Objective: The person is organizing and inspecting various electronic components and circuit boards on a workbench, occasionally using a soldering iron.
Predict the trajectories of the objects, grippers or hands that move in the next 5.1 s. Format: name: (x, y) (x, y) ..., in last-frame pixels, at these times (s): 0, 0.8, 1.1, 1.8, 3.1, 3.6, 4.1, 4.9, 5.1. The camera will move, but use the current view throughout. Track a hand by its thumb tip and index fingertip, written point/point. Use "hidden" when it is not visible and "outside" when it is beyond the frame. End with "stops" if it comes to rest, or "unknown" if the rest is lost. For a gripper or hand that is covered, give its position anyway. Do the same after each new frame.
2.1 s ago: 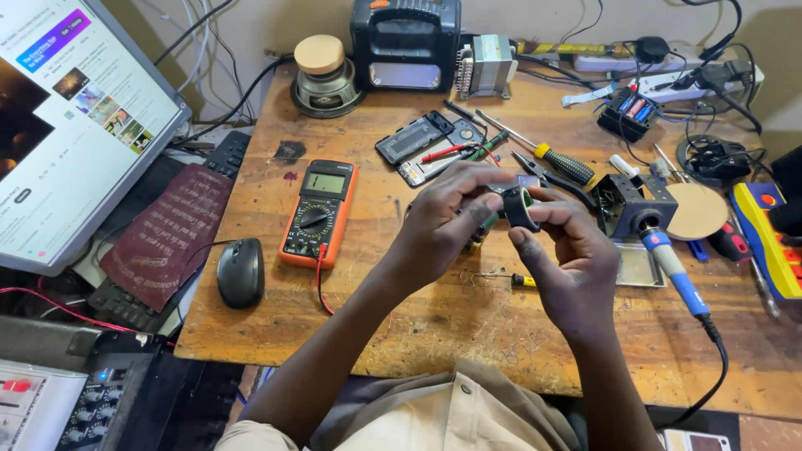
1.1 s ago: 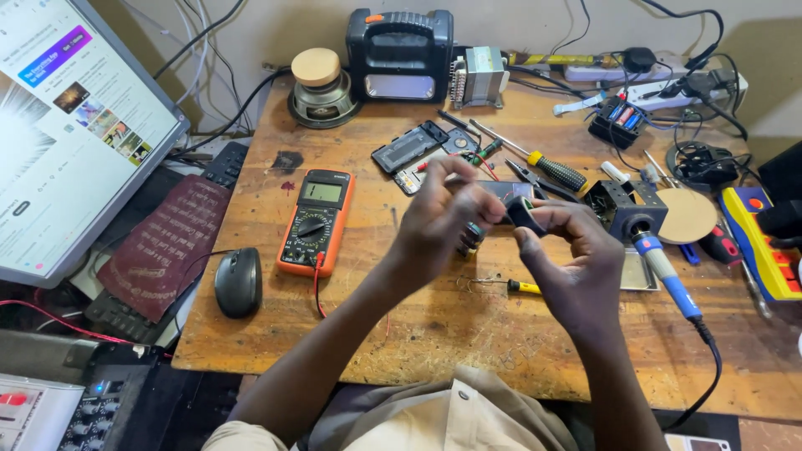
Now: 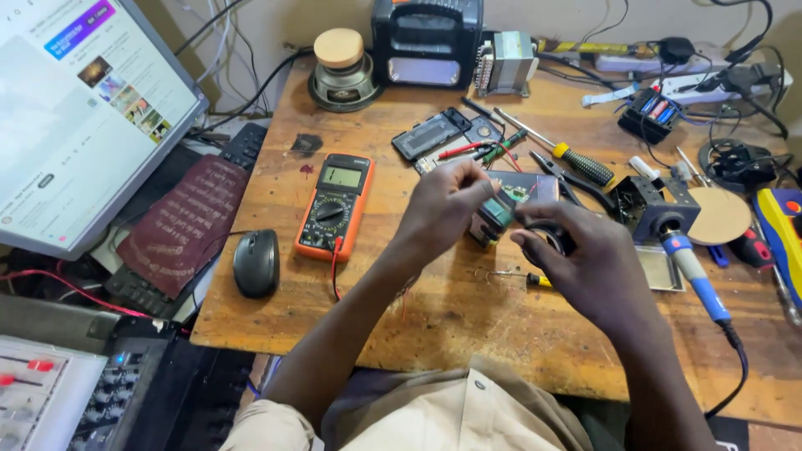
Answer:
roll of black electrical tape: (541, 238) (556, 270) (580, 257) (567, 284) (576, 329) (580, 324) (584, 319) (589, 320) (606, 312)
battery pack with green circuit board: (494, 214) (494, 214) (490, 208) (500, 238) (522, 267) (532, 281) (531, 286) (534, 283) (526, 283)
left hand: (498, 186)/(496, 191) (476, 184)/(481, 171) (490, 237)/(490, 196) (517, 259)/(501, 220) (512, 305)/(530, 247) (508, 306)/(544, 254) (500, 299)/(539, 259) (525, 301)/(535, 284) (520, 314)/(522, 280)
right hand: (512, 235)/(511, 206) (538, 239)/(532, 231) (564, 215)/(561, 231) (536, 246)/(532, 252) (551, 284)/(546, 291) (563, 286)/(562, 293) (554, 293)/(555, 300) (554, 295)/(559, 306) (561, 285)/(572, 288)

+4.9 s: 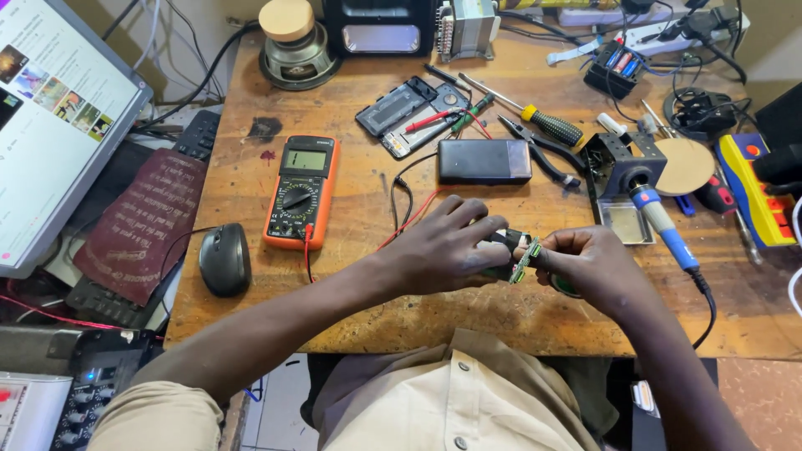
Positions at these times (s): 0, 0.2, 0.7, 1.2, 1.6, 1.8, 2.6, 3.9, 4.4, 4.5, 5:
roll of black electrical tape: (564, 284) (580, 276) (565, 291) (501, 262) (457, 209) (450, 205) (451, 223) (466, 225) (472, 226) stops
battery pack with green circuit board: (506, 254) (499, 255) (498, 251) (465, 202) (422, 157) (409, 147) (420, 166) (479, 183) (490, 196) stops
blue and grey soldering iron: (660, 222) (660, 222) (660, 222) (660, 222) (660, 222) (660, 222) (660, 222) (660, 222) (692, 223) (697, 227) (706, 219)
left hand: (500, 272)/(508, 255) (495, 286)/(495, 252) (507, 295)/(472, 254) (488, 242)/(459, 207) (435, 169)/(421, 168) (439, 152)/(419, 149) (445, 170)/(427, 167) (481, 180)/(476, 167) (490, 196)/(489, 176) (488, 196)/(488, 178) (492, 191)/(472, 168)
right hand: (529, 263)/(534, 274) (535, 253)/(546, 255) (538, 260)/(544, 261) (494, 212)/(492, 229) (458, 167)/(460, 173) (448, 170)/(443, 169) (450, 190)/(456, 187) (649, 235)/(641, 242) (715, 229)/(710, 211) (720, 233)/(715, 214) (733, 222)/(732, 210)

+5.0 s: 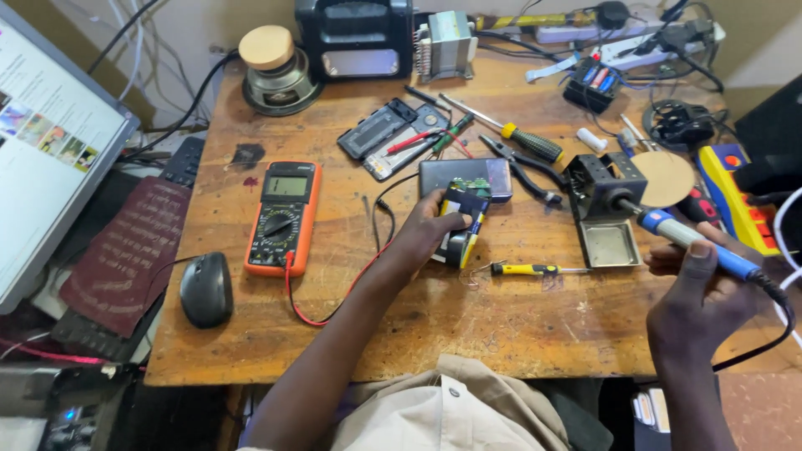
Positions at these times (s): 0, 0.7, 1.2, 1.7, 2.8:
roll of black electrical tape: (454, 247) (462, 231) (460, 238) (458, 242) (421, 235)
blue and grey soldering iron: (684, 236) (603, 229) (561, 220) (563, 226) (707, 236)
left hand: (469, 214)/(452, 189) (500, 258)/(442, 185) (472, 249)/(448, 234) (465, 252)/(448, 235) (429, 235)/(414, 225)
right hand: (708, 241)/(707, 227) (624, 227)/(611, 218) (585, 216)/(572, 209) (584, 219)/(572, 210) (740, 234)/(728, 232)

